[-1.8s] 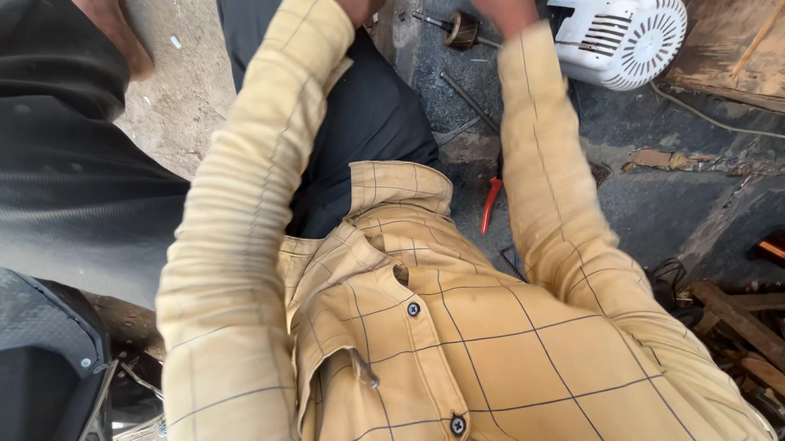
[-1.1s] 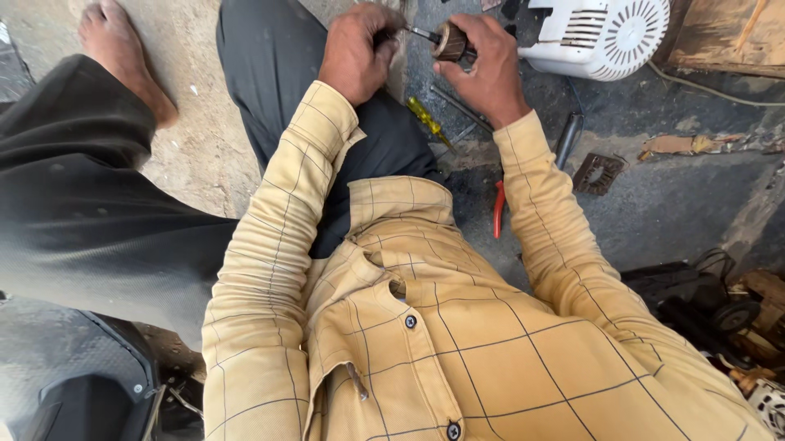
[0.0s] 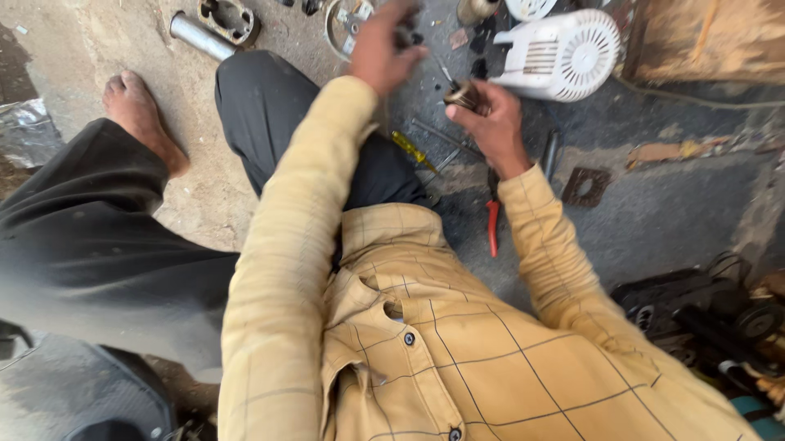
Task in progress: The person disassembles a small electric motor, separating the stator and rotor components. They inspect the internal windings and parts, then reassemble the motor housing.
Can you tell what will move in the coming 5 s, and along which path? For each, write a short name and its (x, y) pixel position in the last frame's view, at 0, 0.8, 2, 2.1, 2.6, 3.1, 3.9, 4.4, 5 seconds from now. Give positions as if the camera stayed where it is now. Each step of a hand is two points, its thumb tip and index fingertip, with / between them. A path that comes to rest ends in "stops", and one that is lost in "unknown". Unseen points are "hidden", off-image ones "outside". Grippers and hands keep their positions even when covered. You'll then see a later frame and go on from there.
motor rotor with shaft: (461, 97) (449, 91) (449, 86) (450, 85) (451, 63) (466, 62) (380, 121) (136, 83) (163, 50)
small oil bottle with black nozzle: (477, 9) (403, 40) (401, 48) (400, 44) (406, 84) (371, 58) (354, 33) stops
round metal motor end cover: (347, 26) (347, 26) (347, 26) (347, 26) (347, 26) (347, 26) (347, 26) (347, 26) (278, 26)
left hand: (424, 51)/(415, 7) (378, 51)/(396, 20) (373, 58)/(395, 26) (364, 58)/(390, 18) (383, 105)/(408, 66) (376, 89)/(365, 43) (339, 80)/(325, 35) (160, 115)/(147, 76) (178, 62)/(146, 49)
right hand: (448, 112)/(455, 92) (440, 95)/(440, 88) (443, 91)/(441, 87) (448, 88)/(441, 86) (473, 66)/(450, 70) (475, 66)/(458, 66) (369, 147)/(380, 101) (228, 87)/(199, 12) (275, 33)/(284, 17)

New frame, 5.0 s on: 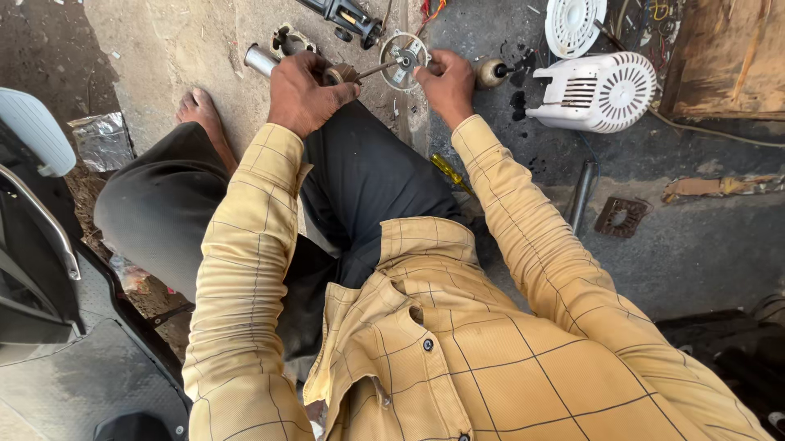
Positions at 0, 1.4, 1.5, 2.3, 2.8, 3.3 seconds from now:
motor rotor with shaft: (340, 78) (351, 70) (357, 70) (370, 69) (389, 58) (389, 55)
left hand: (352, 89)/(325, 76) (355, 90)/(344, 53) (355, 89)/(349, 58) (372, 84)/(364, 56) (387, 79)/(379, 47) (396, 76)/(377, 37)
right hand: (416, 68)/(426, 55) (418, 60)/(420, 61) (419, 60)/(420, 60) (414, 63)/(416, 61) stops

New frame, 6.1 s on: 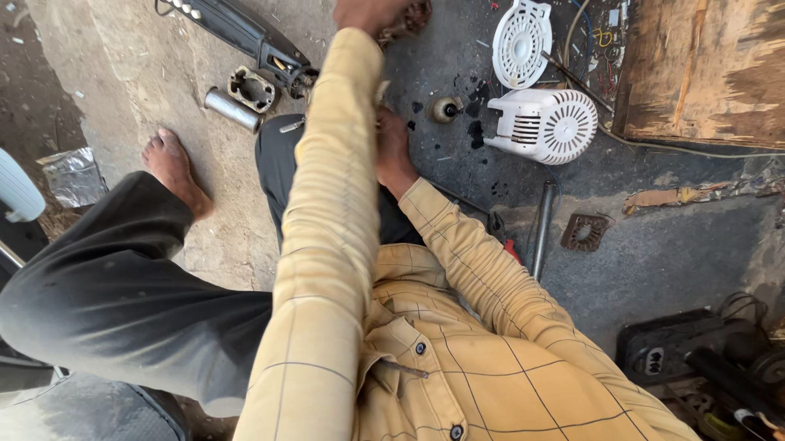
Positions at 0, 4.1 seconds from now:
round metal motor end cover: (381, 93) (157, 163)
right hand: (365, 109)/(356, 100) (223, 158)/(194, 174)

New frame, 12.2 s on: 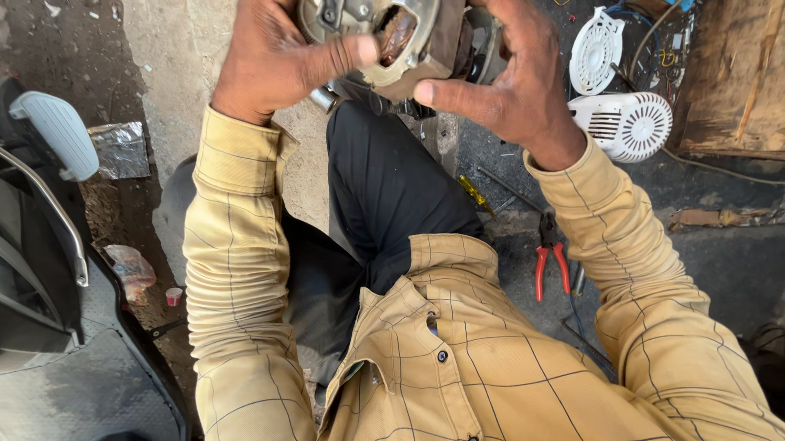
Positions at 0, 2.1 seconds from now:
motor stator with copper windings and housing: (405, 43) (403, 65)
right hand: (427, 100)/outside (429, 116)/(441, 21)

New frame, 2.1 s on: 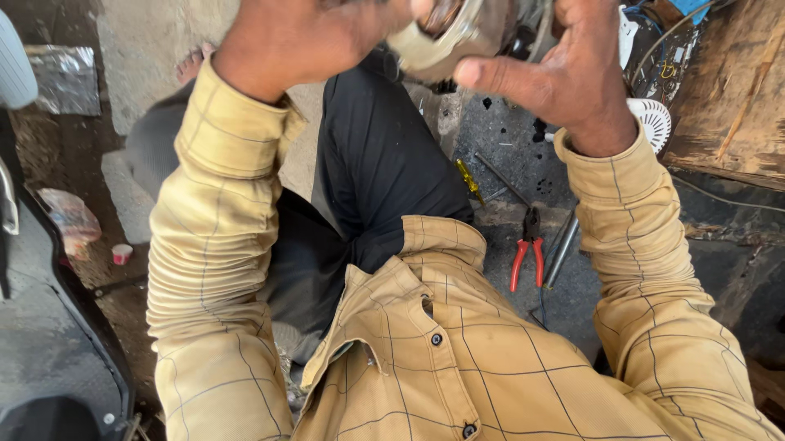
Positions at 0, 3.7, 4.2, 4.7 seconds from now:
round metal motor end cover: (535, 31) hidden (488, 11) (468, 12)
motor stator with copper windings and housing: (451, 34) (402, 25) outside (381, 5)

